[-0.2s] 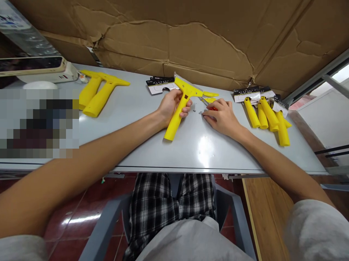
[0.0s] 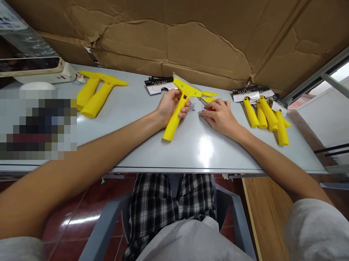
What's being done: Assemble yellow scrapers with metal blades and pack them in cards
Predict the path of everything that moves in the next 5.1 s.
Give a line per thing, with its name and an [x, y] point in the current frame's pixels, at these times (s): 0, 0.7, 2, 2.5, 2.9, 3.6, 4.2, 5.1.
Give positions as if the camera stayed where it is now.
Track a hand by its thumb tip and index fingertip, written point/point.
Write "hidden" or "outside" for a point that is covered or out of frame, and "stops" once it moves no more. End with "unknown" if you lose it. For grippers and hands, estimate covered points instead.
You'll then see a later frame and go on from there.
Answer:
yellow scraper with metal blade: [179, 109] [181, 111] [185, 119] [189, 122] [190, 122] [191, 124] [192, 123] [185, 115]
small metal screw: [201, 113] [204, 115] [209, 107] [206, 105] [207, 106] [209, 109] [210, 109] hidden
left hand: [184, 88]/[186, 94] [197, 89]/[189, 94] [202, 102]/[193, 103] [206, 105]/[200, 108] [206, 107]/[200, 109] [207, 110]/[201, 113] [206, 110]/[201, 111] [203, 109]/[198, 105]
right hand: [204, 115]/[200, 116] [207, 113]/[204, 116] [209, 108]/[207, 108] [207, 105]/[206, 105] [206, 105]/[207, 105] [206, 109]/[216, 100] [208, 109]/[213, 103] [203, 117]/[206, 112]

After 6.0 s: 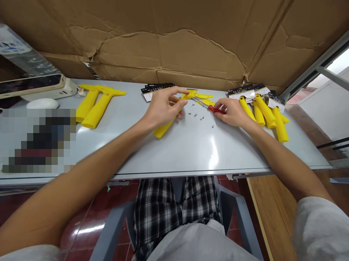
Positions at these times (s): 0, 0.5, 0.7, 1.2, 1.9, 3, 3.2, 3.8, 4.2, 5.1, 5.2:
yellow scraper with metal blade: [172, 116] [181, 115] [190, 128] [185, 121] [184, 124] [190, 136] [190, 136] [190, 136] [190, 136] [180, 120] [180, 119]
small metal screw: [213, 126] [213, 126] [213, 126] [213, 126] [211, 126] [201, 111] [201, 111] [201, 111] [201, 111] [179, 97] [180, 97]
left hand: [190, 103]/[188, 95] [192, 100]/[191, 97] [204, 111]/[201, 108] [194, 108]/[191, 104] [192, 110]/[188, 104] [203, 121]/[200, 115] [203, 121]/[199, 115] [203, 122]/[199, 116] [203, 122]/[199, 116] [186, 106]/[180, 101] [187, 106]/[180, 101]
right hand: [215, 114]/[214, 110] [209, 106]/[211, 100] [203, 106]/[203, 105] [207, 112]/[207, 106] [216, 127]/[214, 130] [199, 112]/[201, 112] [198, 111]/[201, 112] [199, 112]/[203, 110] [198, 108]/[202, 108] [216, 115]/[216, 108] [219, 113]/[216, 107]

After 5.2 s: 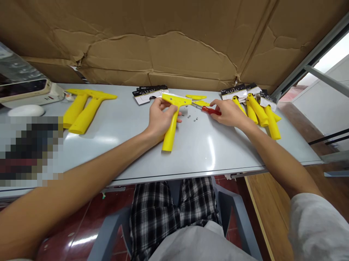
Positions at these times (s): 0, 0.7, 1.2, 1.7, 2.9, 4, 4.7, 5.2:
red-handled screwdriver: [205, 109] [222, 87] [227, 86] stops
right hand: [213, 114]/[210, 107] [222, 78]/[227, 72] [253, 69]/[249, 71] [250, 67]/[248, 70] [252, 70]/[252, 70] [254, 72]/[251, 68] stops

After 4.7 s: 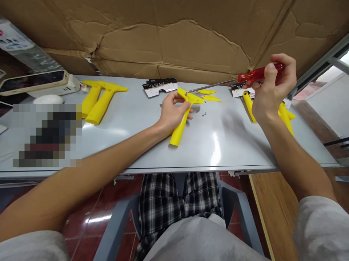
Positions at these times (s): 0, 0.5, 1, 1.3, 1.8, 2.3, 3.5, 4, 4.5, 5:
red-handled screwdriver: [241, 78] [240, 78] [237, 81] [238, 80] [240, 80] [239, 80] [238, 88] stops
right hand: [274, 65]/[269, 59] [274, 65]/[268, 60] [271, 66]/[265, 61] [270, 65]/[265, 61] [272, 62]/[267, 61] [273, 64]/[266, 61] [260, 81]/[271, 69] [254, 75]/[265, 73] [272, 82]/[267, 66] [263, 69]/[258, 73]

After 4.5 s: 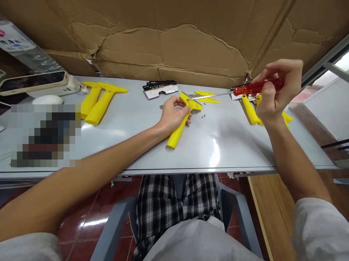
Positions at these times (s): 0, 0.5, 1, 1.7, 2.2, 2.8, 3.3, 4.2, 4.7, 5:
red-handled screwdriver: [237, 91] [236, 90] [236, 90] [234, 90] [236, 83] [233, 89] stops
right hand: [270, 85]/[265, 70] [261, 73]/[256, 77] [247, 86]/[265, 72] [245, 91]/[270, 64] [248, 90]/[265, 62] [245, 91]/[257, 73] [253, 90]/[260, 68] [244, 91]/[253, 77] [246, 92]/[254, 73] [239, 94]/[256, 72]

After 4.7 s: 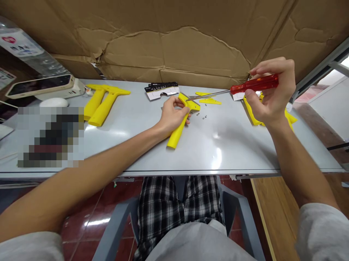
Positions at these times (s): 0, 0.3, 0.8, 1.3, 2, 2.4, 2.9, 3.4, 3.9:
right hand: [247, 93]/[255, 73] [240, 95]/[257, 72] [243, 91]/[255, 74] [244, 92]/[256, 73] [243, 91]/[256, 72] [245, 87]/[257, 73] [250, 84]/[264, 72] [250, 79]/[264, 72] [248, 84]/[260, 72]

